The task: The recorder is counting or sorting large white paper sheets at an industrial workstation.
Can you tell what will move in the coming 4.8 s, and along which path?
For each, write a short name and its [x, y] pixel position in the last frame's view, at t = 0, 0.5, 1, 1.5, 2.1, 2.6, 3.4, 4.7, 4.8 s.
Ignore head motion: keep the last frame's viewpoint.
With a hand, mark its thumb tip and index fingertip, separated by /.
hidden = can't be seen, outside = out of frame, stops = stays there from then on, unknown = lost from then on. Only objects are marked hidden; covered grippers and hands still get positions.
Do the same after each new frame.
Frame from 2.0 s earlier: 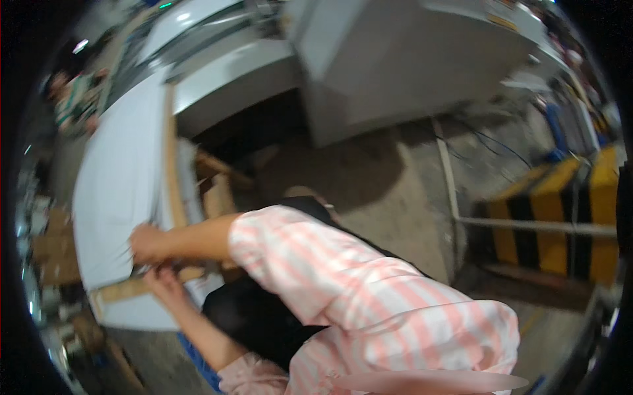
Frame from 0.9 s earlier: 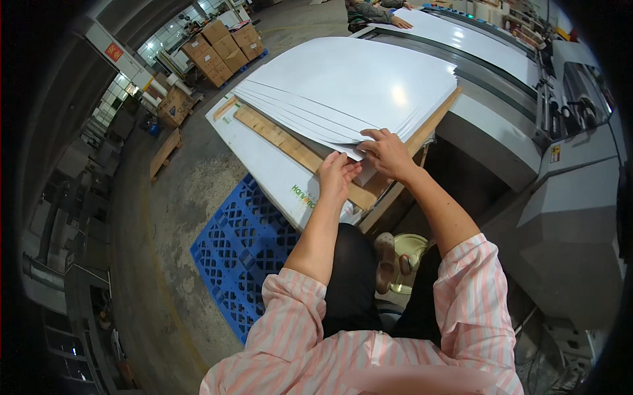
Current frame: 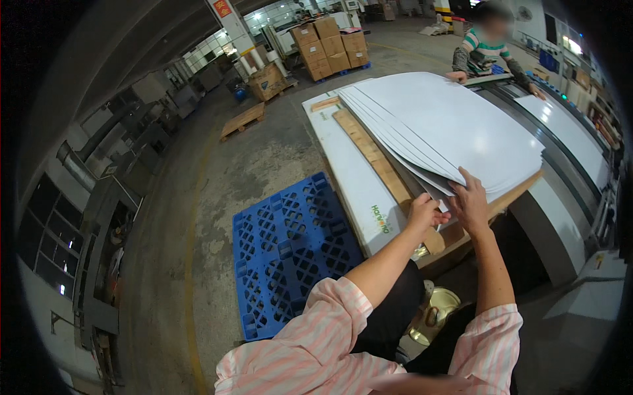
stack of large white paper sheets: [443, 133] [458, 127] [447, 135] [454, 136] [450, 139] [447, 138] [448, 138] [452, 136] [452, 132]
left hand: [438, 200]/[439, 201] [437, 202]/[437, 203] [436, 203]/[438, 195] [422, 198]/[419, 194] [420, 194]/[418, 187] [423, 192]/[427, 191] [433, 193]/[432, 194] [432, 189]/[438, 191] [437, 197]/[439, 195]
right hand: [455, 198]/[455, 186] [473, 168]/[466, 174] [446, 200]/[449, 193] [461, 172]/[459, 175] [451, 198]/[442, 189] [440, 199]/[447, 200] [451, 189]/[452, 179] [444, 192]/[447, 185] [454, 176]/[452, 176]

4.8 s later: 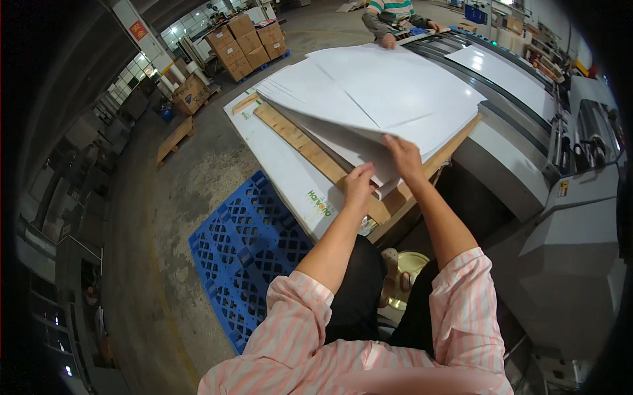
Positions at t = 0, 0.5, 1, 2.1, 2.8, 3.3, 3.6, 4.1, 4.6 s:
left hand: [371, 167]/[374, 164] [372, 170]/[372, 164] [352, 163]/[362, 162] [365, 168]/[369, 168] [374, 174]/[377, 175] [364, 160]/[374, 160] [374, 171]/[378, 166] [370, 171]/[361, 157] [368, 164]/[367, 161]
right hand: [384, 141]/[383, 142] [385, 168]/[382, 161] [378, 166]/[381, 160] [382, 155]/[382, 145] [385, 144]/[383, 141] [377, 166]/[381, 153] [400, 128]/[392, 137] [381, 170]/[375, 162] [394, 165]/[387, 156]

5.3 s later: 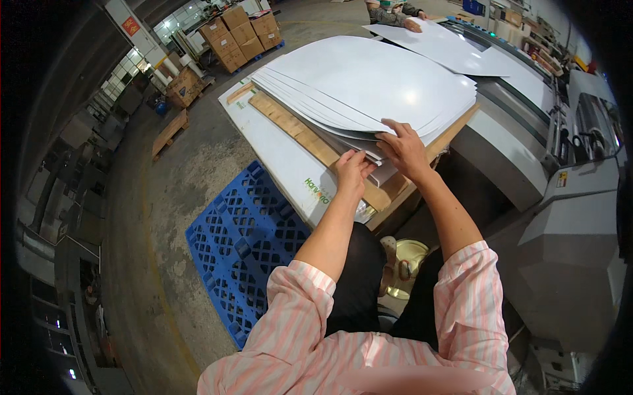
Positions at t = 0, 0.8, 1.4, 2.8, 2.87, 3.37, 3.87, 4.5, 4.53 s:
stack of large white paper sheets: [366, 91] [376, 87] [378, 83] [370, 92] [370, 93] [374, 93] [371, 92] [345, 99] [353, 97]
left hand: [362, 151]/[361, 149] [372, 158]/[373, 161] [365, 152]/[374, 154] [374, 159]/[375, 161] [373, 159]/[375, 161] [372, 160]/[375, 162] [376, 161]/[378, 164] [386, 158]/[383, 160] [391, 161]/[386, 162]
right hand: [383, 144]/[382, 138] [379, 149]/[377, 147] [396, 114]/[388, 117] [393, 147]/[392, 145] [395, 150]/[392, 146] [394, 155]/[396, 151] [394, 155]/[396, 151] [348, 155]/[348, 152] [346, 162]/[346, 159]

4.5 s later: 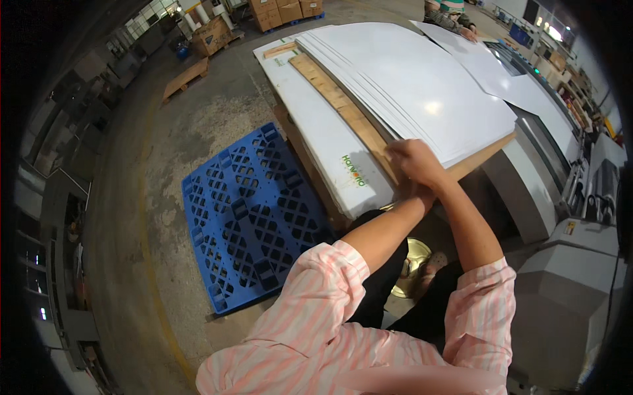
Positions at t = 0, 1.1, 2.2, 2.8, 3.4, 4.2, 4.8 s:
stack of large white paper sheets: [409, 89] [416, 86] [407, 87] [406, 89] [409, 88] [402, 82] [422, 92]
left hand: [430, 162]/[423, 161] [445, 166]/[434, 159] [444, 166]/[431, 157] [451, 166]/[437, 158] [451, 166]/[438, 158] [419, 156]/[420, 153] [418, 159]/[419, 163]
right hand: [394, 151]/[393, 147] [343, 209]/[350, 209] [349, 188]/[355, 187] [351, 210]/[344, 207] [349, 213]/[344, 210] [421, 128]/[412, 119] [438, 159]/[440, 152]

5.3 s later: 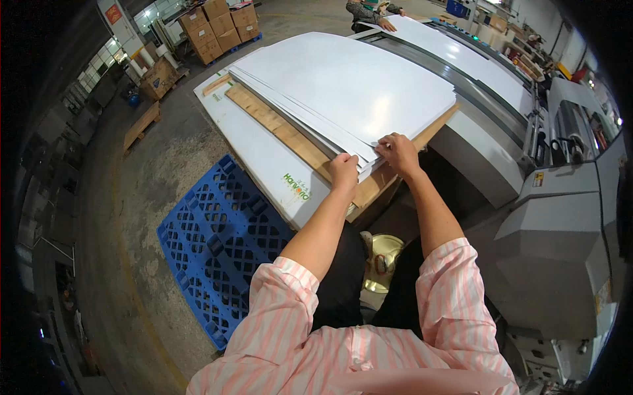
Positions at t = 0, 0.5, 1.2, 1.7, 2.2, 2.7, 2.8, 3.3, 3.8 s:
stack of large white paper sheets: [350, 91] [349, 91] [335, 87] [348, 87] stops
left hand: [356, 159]/[357, 163] [354, 157]/[356, 159] [345, 148]/[341, 142] [347, 148]/[338, 147] [349, 154]/[351, 160] stops
right hand: [378, 149]/[380, 146] [373, 148]/[376, 146] [365, 149]/[365, 145] [363, 144]/[364, 138] [360, 133]/[360, 131] [361, 128]/[358, 132] [357, 134]/[356, 136] [351, 153]/[349, 150] [351, 153]/[349, 150]

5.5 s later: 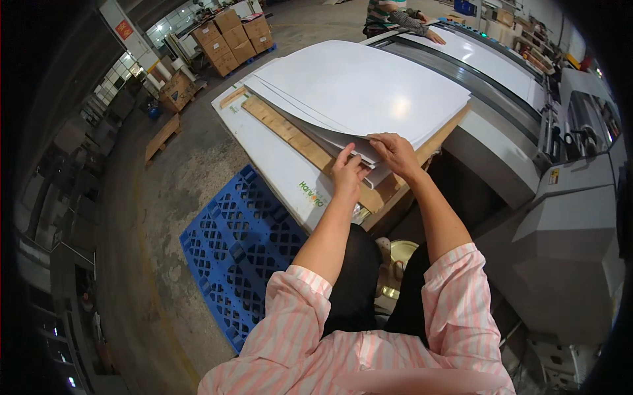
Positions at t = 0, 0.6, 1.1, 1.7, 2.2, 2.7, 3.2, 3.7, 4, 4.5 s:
left hand: [359, 156]/[354, 145] [363, 161]/[365, 164] [362, 160]/[367, 161] [354, 151]/[360, 150] [362, 156]/[350, 148] [347, 153]/[358, 151] [360, 158]/[355, 153] [363, 159]/[368, 161] [366, 164]/[369, 164] [364, 160]/[364, 156]
right hand: [374, 143]/[371, 138] [372, 145]/[371, 137] [382, 124]/[378, 123] [366, 153]/[368, 144] [372, 153]/[371, 152] [367, 157]/[372, 157] [370, 150]/[370, 142] [385, 123]/[386, 128] [373, 146]/[383, 153] [378, 131]/[379, 132]

